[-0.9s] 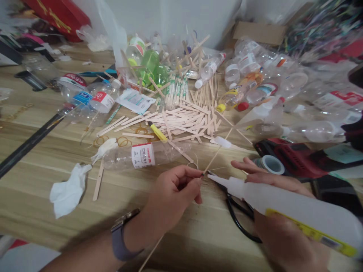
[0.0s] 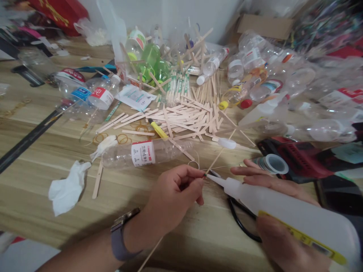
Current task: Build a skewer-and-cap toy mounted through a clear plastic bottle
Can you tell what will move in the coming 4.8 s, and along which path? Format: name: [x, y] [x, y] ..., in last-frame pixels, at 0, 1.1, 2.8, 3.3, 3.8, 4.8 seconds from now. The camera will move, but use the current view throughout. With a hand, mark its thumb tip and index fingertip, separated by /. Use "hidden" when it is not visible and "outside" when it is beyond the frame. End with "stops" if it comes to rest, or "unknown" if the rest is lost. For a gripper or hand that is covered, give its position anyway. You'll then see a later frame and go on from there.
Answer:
white glue bottle with yellow label: [295, 219] [294, 220] hidden hidden [287, 215] [292, 215]
left hand: [205, 181]/[206, 180] [203, 179]/[207, 180] [205, 182]/[206, 179] [205, 184]/[208, 180] [203, 184]/[210, 181] [202, 184]/[203, 188]
right hand: [255, 210]/[243, 182] [242, 211]/[237, 185] unknown

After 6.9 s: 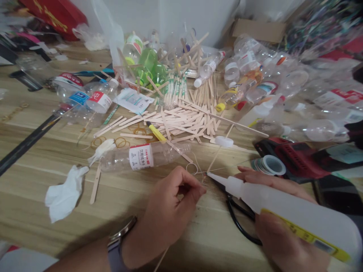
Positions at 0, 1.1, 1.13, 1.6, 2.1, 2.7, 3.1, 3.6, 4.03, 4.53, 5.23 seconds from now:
white glue bottle with yellow label: [293, 214] [293, 213] [293, 212] [285, 208] [278, 202] [271, 197] [248, 173] [237, 160] [226, 147] [239, 141] [231, 136]
skewer with white cap and stick propeller: [223, 144] [211, 165] [210, 166] [208, 169] [210, 167] [209, 164] [200, 157] [198, 158] [197, 166] [202, 169] [206, 151]
left hand: [201, 187]/[198, 192] [200, 179]/[191, 188] [201, 179]/[191, 188] [209, 177]/[188, 185] [208, 176]/[186, 181] [207, 184]/[182, 179] [201, 177]/[178, 178] [200, 178]/[178, 181] [200, 175]/[183, 181] [197, 177]/[187, 186] [196, 175]/[185, 185]
right hand: [257, 208]/[247, 179] [257, 206]/[245, 178] [259, 206]/[246, 178] [250, 203]/[242, 177] unknown

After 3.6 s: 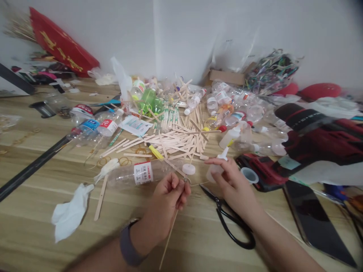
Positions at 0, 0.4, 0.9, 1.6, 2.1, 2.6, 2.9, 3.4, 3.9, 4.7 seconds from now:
white glue bottle with yellow label: [216, 169] [211, 161] [216, 155] [213, 153] [220, 143] [225, 142] [227, 145] [240, 151] stops
skewer with white cap and stick propeller: [189, 169] [188, 175] [192, 179] [194, 164] [190, 177] [190, 177] [189, 177] [196, 172] [222, 159] [229, 150]
left hand: [191, 183]/[175, 189] [191, 182]/[179, 188] [189, 184]/[182, 193] [188, 183]/[180, 192] [188, 181]/[180, 190] [188, 182]/[180, 191] [187, 181]/[179, 190] [190, 184]/[183, 192] [188, 183]/[188, 177] [202, 185]/[203, 192]
right hand: [212, 168]/[205, 163] [210, 164]/[202, 160] [202, 180]/[198, 176] [212, 147]/[214, 147] [216, 143]/[219, 139] [217, 147]/[220, 143] [221, 152]/[224, 156] [194, 164]/[191, 165] [218, 144]/[210, 156] [229, 138]/[218, 141]

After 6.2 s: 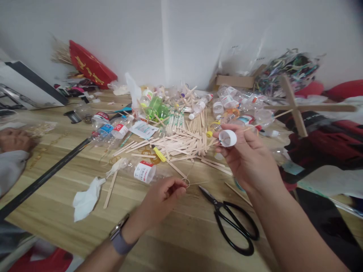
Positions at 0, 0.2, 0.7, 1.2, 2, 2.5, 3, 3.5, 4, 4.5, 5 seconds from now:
skewer with white cap and stick propeller: [227, 138] [227, 142] [226, 145] [236, 144] [255, 139] [258, 134] [252, 136] [205, 153] [200, 151] [200, 151] [197, 151]
clear plastic bottle with red and white label: [146, 172] [146, 172] [146, 172] [146, 172] [149, 178] [147, 181] [138, 199] [161, 205] [167, 193] stops
left hand: [184, 189]/[186, 189] [181, 185]/[181, 188] [182, 185]/[182, 190] [179, 185]/[180, 192] [159, 184]/[165, 168] [152, 195]/[158, 166] [148, 219]/[158, 183] [169, 186]/[189, 184] [171, 164]/[187, 176] stops
right hand: [232, 128]/[222, 129] [232, 132]/[219, 134] [231, 130]/[221, 136] [242, 130]/[227, 135] [256, 123]/[248, 129] [260, 119]/[254, 125] [254, 119]/[246, 126] [204, 140]/[202, 145] [211, 130]/[204, 140] [210, 134]/[199, 142] [201, 140]/[191, 145]

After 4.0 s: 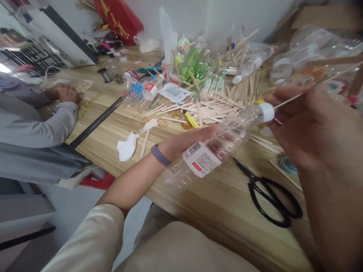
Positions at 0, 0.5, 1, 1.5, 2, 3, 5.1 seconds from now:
skewer with white cap and stick propeller: [267, 113] [260, 114] [258, 113] [262, 116] [259, 114] [271, 109] [217, 113]
clear plastic bottle with red and white label: [210, 153] [207, 154] [207, 155] [209, 157] [208, 158] [225, 155] [202, 165]
left hand: [220, 124]/[236, 141] [215, 125]/[234, 141] [215, 126]/[235, 141] [216, 129]/[235, 144] [215, 128]/[238, 143] [236, 146]/[247, 139] [205, 98]/[229, 113]
right hand: [306, 77]/[283, 94] [286, 92]/[270, 99] [267, 100]/[255, 103] [270, 100]/[257, 103] [260, 100]/[250, 103] [270, 106]/[249, 98] [238, 236]/[228, 223]

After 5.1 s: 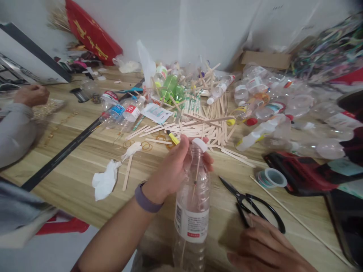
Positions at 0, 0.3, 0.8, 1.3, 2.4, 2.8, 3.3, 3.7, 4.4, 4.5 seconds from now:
skewer with white cap and stick propeller: [199, 144] [198, 144] [192, 140] [196, 145] [221, 149] [236, 141] [236, 143] [225, 140] [238, 152] [241, 147]
clear plastic bottle with red and white label: [192, 212] [192, 212] [191, 207] [197, 213] [214, 218] [221, 209] [210, 207] [206, 199] [207, 212] [207, 212]
left hand: [186, 132]/[209, 142] [190, 132]/[206, 146] [185, 132]/[198, 144] [188, 135]/[202, 152] [211, 151]/[230, 164] [233, 173]/[236, 166] [213, 162]/[238, 186] [219, 160]/[228, 173] [232, 169]/[235, 189] [229, 168]/[235, 186]

